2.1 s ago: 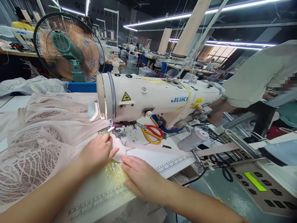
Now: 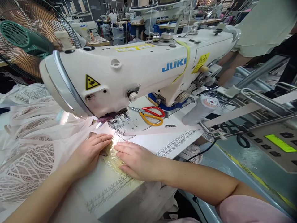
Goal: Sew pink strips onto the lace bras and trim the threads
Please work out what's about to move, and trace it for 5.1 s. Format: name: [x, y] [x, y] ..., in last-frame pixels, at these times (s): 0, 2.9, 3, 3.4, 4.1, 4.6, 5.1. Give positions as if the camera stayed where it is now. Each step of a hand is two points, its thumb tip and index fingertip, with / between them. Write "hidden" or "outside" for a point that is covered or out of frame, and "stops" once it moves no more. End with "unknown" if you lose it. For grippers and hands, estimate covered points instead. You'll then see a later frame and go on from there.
pale pink lace bra: [35, 164] [33, 186] [30, 185] [29, 190] [31, 189] [29, 180] [33, 172]
left hand: [100, 146]/[114, 141] [101, 119]/[96, 119] [99, 117]/[95, 117] [102, 151]/[107, 139] [101, 145]/[106, 139] [102, 140]/[108, 134] [103, 136]/[107, 130]
right hand: [119, 167]/[116, 156] [108, 168]/[100, 156] [107, 168]/[98, 153] [109, 167]/[102, 151] [120, 173]/[115, 157] stops

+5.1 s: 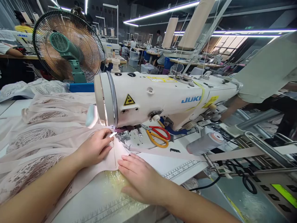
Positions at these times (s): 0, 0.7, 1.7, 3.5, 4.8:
pale pink lace bra: [37, 166] [45, 164] [52, 167] hidden [52, 126]
left hand: [110, 145]/[114, 139] [111, 144]/[114, 140] [110, 162]/[117, 155] unknown
right hand: [120, 192]/[117, 170] [120, 193]/[117, 170] [117, 195]/[117, 158] outside outside/[135, 215]

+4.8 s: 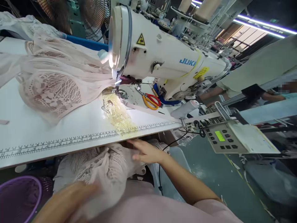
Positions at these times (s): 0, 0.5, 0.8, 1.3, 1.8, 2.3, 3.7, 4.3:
pale pink lace bra: [100, 173] [39, 106] [38, 98] [38, 99] [42, 97] [45, 93] [52, 88] [51, 86]
right hand: [129, 161]/[124, 143] [115, 120]/[115, 122] [112, 103]/[110, 105] [116, 114]/[118, 113] [125, 129]/[122, 120] [123, 126]/[121, 117] [118, 121]/[116, 114] [118, 121]/[116, 115]

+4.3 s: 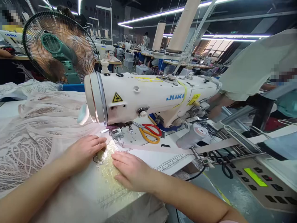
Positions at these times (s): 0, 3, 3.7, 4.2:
pale pink lace bra: [30, 158] [40, 181] [43, 179] [42, 176]
right hand: [115, 177]/[112, 166] [97, 181]/[95, 164] [108, 179]/[106, 160] [109, 175]/[107, 158]

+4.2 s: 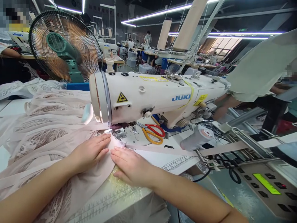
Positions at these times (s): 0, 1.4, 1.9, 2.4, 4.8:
pale pink lace bra: [46, 173] [45, 158] [41, 150] [38, 163] [53, 121]
left hand: [107, 148]/[110, 140] [97, 147]/[107, 143] unknown
right hand: [112, 175]/[110, 157] [112, 175]/[111, 153] [113, 174]/[111, 152] [117, 196]/[109, 175] [110, 144]/[110, 145]

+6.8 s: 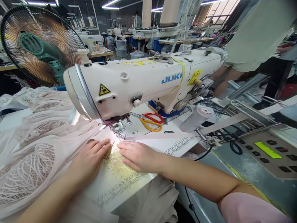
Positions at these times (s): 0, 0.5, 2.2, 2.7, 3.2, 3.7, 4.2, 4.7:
pale pink lace bra: [35, 170] [31, 167] outside [39, 196] [59, 181] [35, 190] [35, 186] [33, 181]
right hand: [123, 161]/[119, 154] [123, 159]/[120, 154] [134, 204]/[141, 203] [116, 157]/[117, 155] [105, 165]/[103, 150] [115, 170]/[111, 154] [117, 169]/[114, 153] [117, 168]/[115, 151]

